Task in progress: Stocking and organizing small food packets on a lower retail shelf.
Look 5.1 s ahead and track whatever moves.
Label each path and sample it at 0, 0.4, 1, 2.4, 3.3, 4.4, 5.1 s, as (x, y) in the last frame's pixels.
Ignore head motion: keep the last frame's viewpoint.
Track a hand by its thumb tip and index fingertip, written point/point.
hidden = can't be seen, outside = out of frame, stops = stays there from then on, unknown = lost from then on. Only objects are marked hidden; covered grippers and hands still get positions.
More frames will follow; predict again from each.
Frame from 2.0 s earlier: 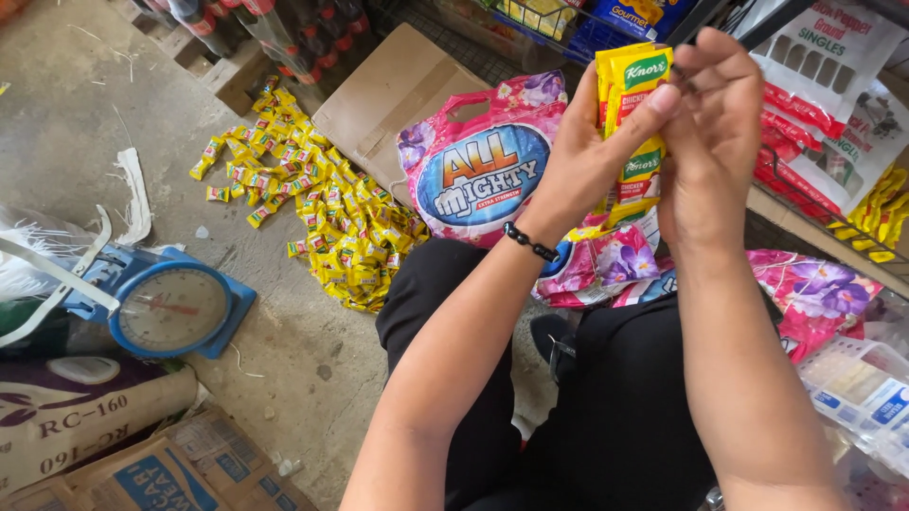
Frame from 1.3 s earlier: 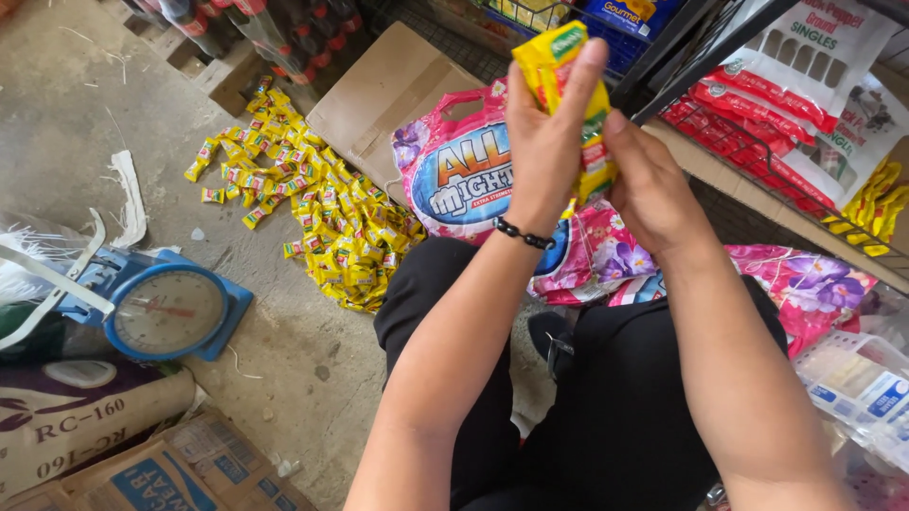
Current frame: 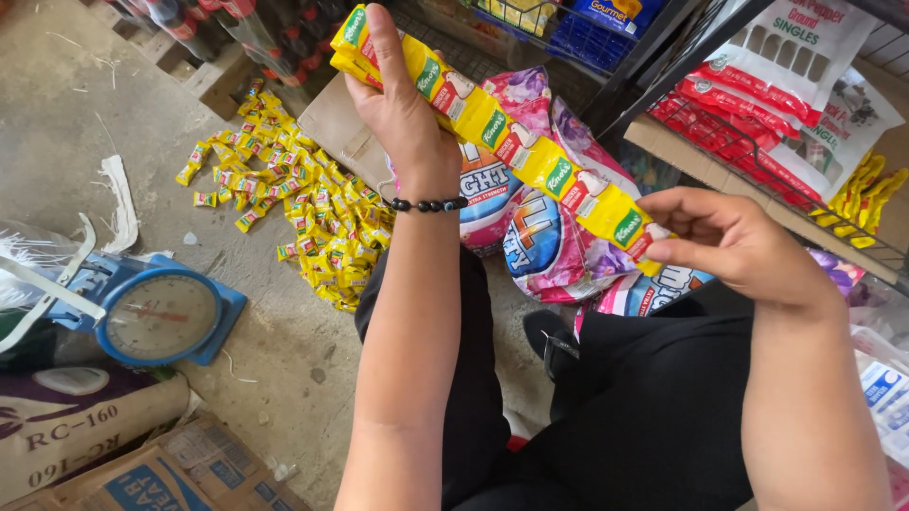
strip of yellow Knorr packets: (483, 125) (513, 136) (573, 120) (582, 120) (595, 131) (593, 144) (586, 136)
left hand: (373, 24)/(377, 27) (449, 24)/(433, 17) (583, 65)/(556, 44) (565, 76)/(563, 82) (559, 102)/(560, 95) (612, 104)/(594, 79) (617, 98)/(609, 43)
right hand: (657, 253)/(636, 213) (677, 240)/(665, 193) (649, 177)/(653, 127) (621, 113)/(614, 91) (588, 153)/(610, 96) (576, 195)/(617, 76) (643, 131)/(577, 117)

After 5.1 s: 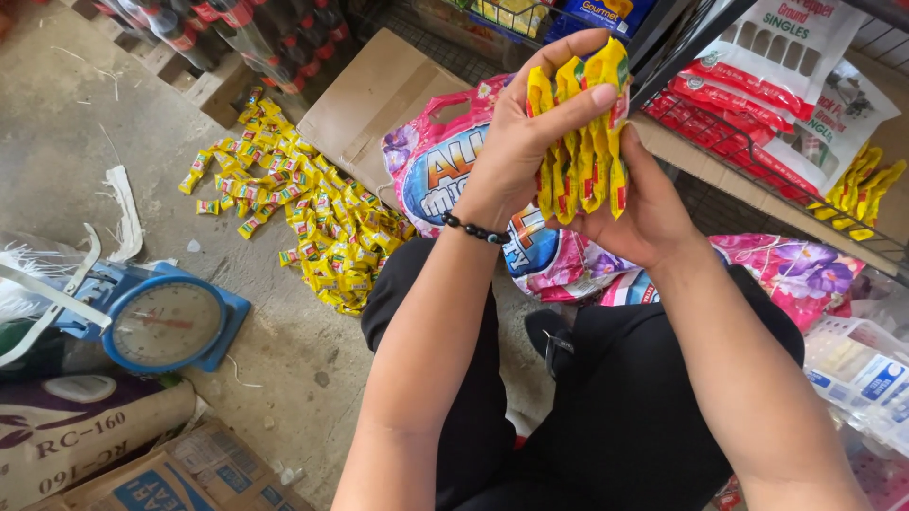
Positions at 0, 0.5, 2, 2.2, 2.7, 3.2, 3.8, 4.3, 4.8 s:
strip of yellow Knorr packets: (578, 135) (575, 122) (856, 260) (902, 276) outside outside outside outside outside
left hand: (606, 96)/(598, 44) (585, 82)/(567, 35) (802, 236)/(800, 232) (841, 241)/(841, 244) outside outside outside (902, 297)/outside (899, 298)/outside
right hand: (634, 129)/(570, 117) (640, 124)/(571, 122) outside/(888, 248) outside outside outside outside outside outside

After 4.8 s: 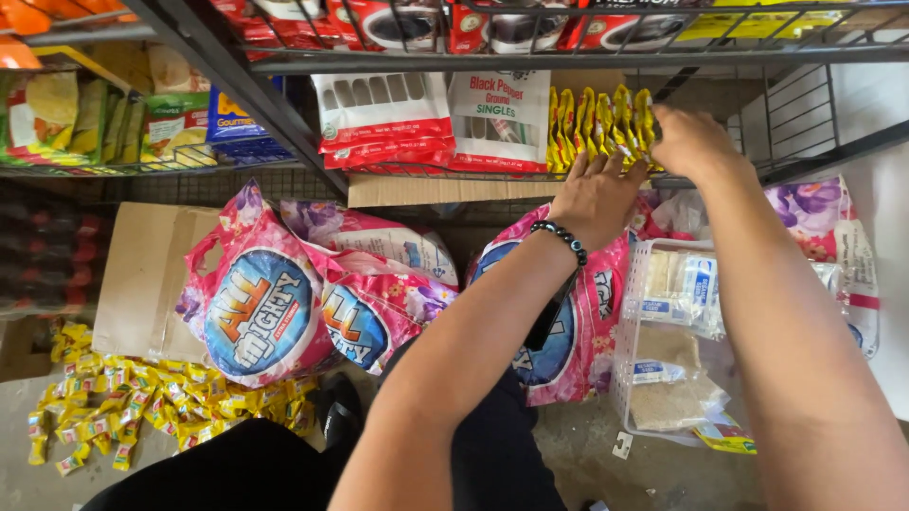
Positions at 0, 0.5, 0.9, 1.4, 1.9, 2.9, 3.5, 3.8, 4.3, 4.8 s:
strip of yellow Knorr packets: (622, 125) (628, 125) (623, 121) (588, 143) stops
strip of yellow Knorr packets: hidden hidden hidden hidden hidden hidden hidden (227, 426) (217, 431) (152, 471)
left hand: (628, 203)/(638, 162) (497, 285)/(495, 243) (412, 326)/(403, 277) (357, 333)/(339, 287) (143, 488)/(105, 465) (250, 479)/(252, 476) (225, 431)/(215, 435) (227, 425)/(228, 427) (234, 440)/(240, 441) (182, 484)/(155, 486)
right hand: (663, 144)/(654, 112) (653, 143)/(659, 120) (650, 145)/(651, 131) (605, 146)/(601, 124) (296, 372)/(296, 355) (199, 442)/(194, 442) (223, 426)/(209, 422) (232, 424)/(216, 419) (221, 431)/(234, 428) (163, 473)/(162, 465)

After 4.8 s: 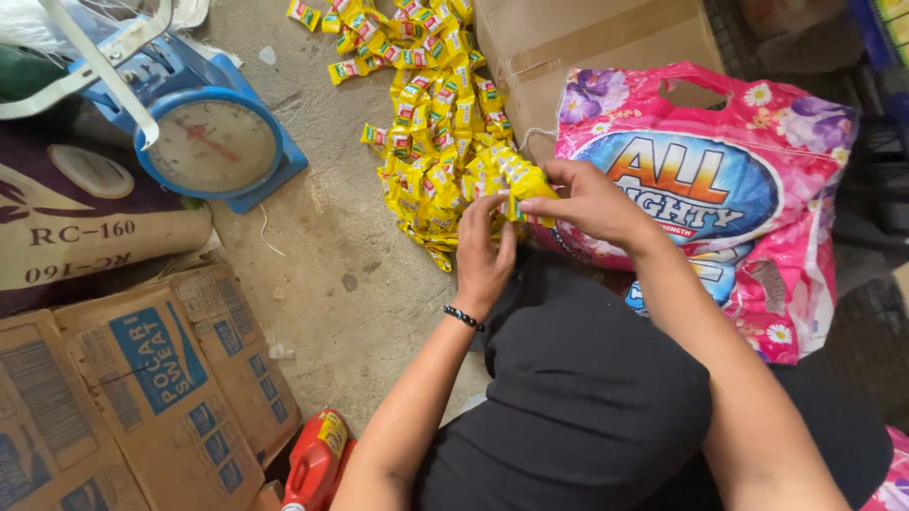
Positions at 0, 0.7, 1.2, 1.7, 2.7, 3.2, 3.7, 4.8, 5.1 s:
strip of yellow Knorr packets: (511, 185) (868, 324) outside outside outside outside outside outside outside
left hand: (504, 222)/(495, 196) (859, 314)/(836, 279) outside outside outside outside outside outside outside
right hand: (526, 207)/(522, 192) outside/(881, 284) outside outside outside outside outside (762, 402)/(765, 372) (814, 468)/(818, 408)

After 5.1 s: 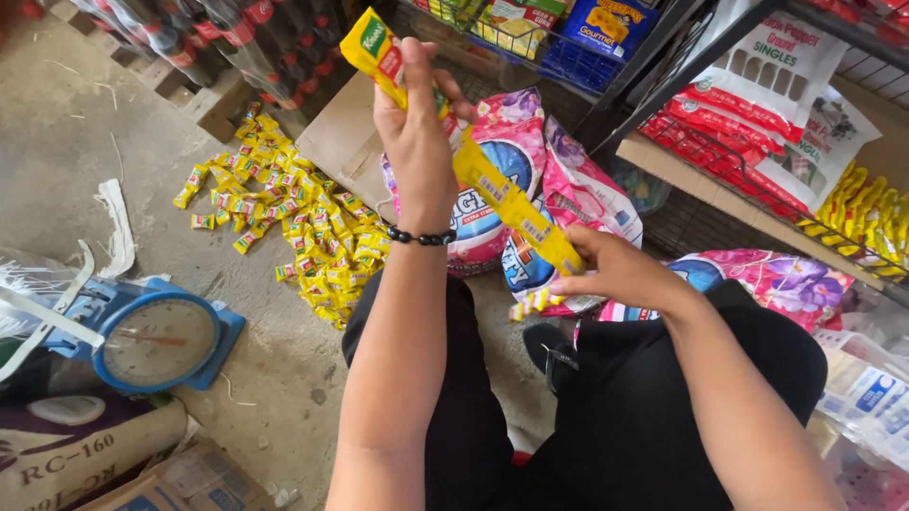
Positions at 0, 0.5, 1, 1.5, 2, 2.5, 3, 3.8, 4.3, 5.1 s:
strip of yellow Knorr packets: (469, 159) (583, 184) (618, 167) (631, 163) (623, 159) (615, 154) (578, 151) (501, 142) (618, 181) (640, 198)
left hand: (414, 53)/(439, 53) (504, 77)/(531, 95) (592, 121)/(607, 136) (617, 143)/(635, 134) (627, 151)/(632, 131) (622, 151)/(625, 110) (583, 121)/(589, 100) (407, 66)/(438, 53) (604, 139)/(618, 142) (594, 177)/(593, 196)
right hand: (557, 288)/(545, 254) (652, 240)/(656, 190) (669, 180)/(655, 129) (673, 159)/(667, 118) (664, 146)/(679, 120) (654, 147)/(665, 125) (620, 159)/(608, 148) (662, 241)/(667, 178) (710, 186)/(736, 166) (791, 159)/(817, 163)

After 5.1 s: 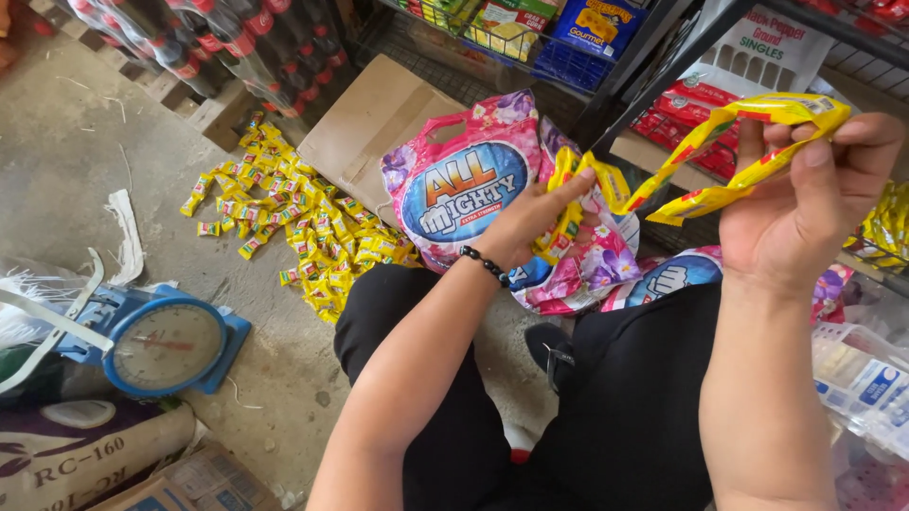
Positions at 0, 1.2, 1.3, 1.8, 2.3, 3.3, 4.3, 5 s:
strip of yellow Knorr packets: (632, 192) (564, 190) (568, 190) (608, 182) (606, 182) (605, 174) (585, 186) (610, 249)
left hand: (586, 172)/(587, 192) (519, 120)/(557, 133) (531, 120)/(566, 132) (586, 153)/(607, 149) (608, 191)/(616, 159) (628, 196)/(613, 140) (612, 198)/(608, 168) (618, 228)/(628, 221)
right hand: (778, 149)/(805, 152) (688, 219)/(705, 215) (687, 215)/(705, 211) (685, 181)/(695, 141) (663, 164)/(675, 106) (660, 138)/(659, 136) (642, 141)/(612, 125) (602, 181)/(613, 185)

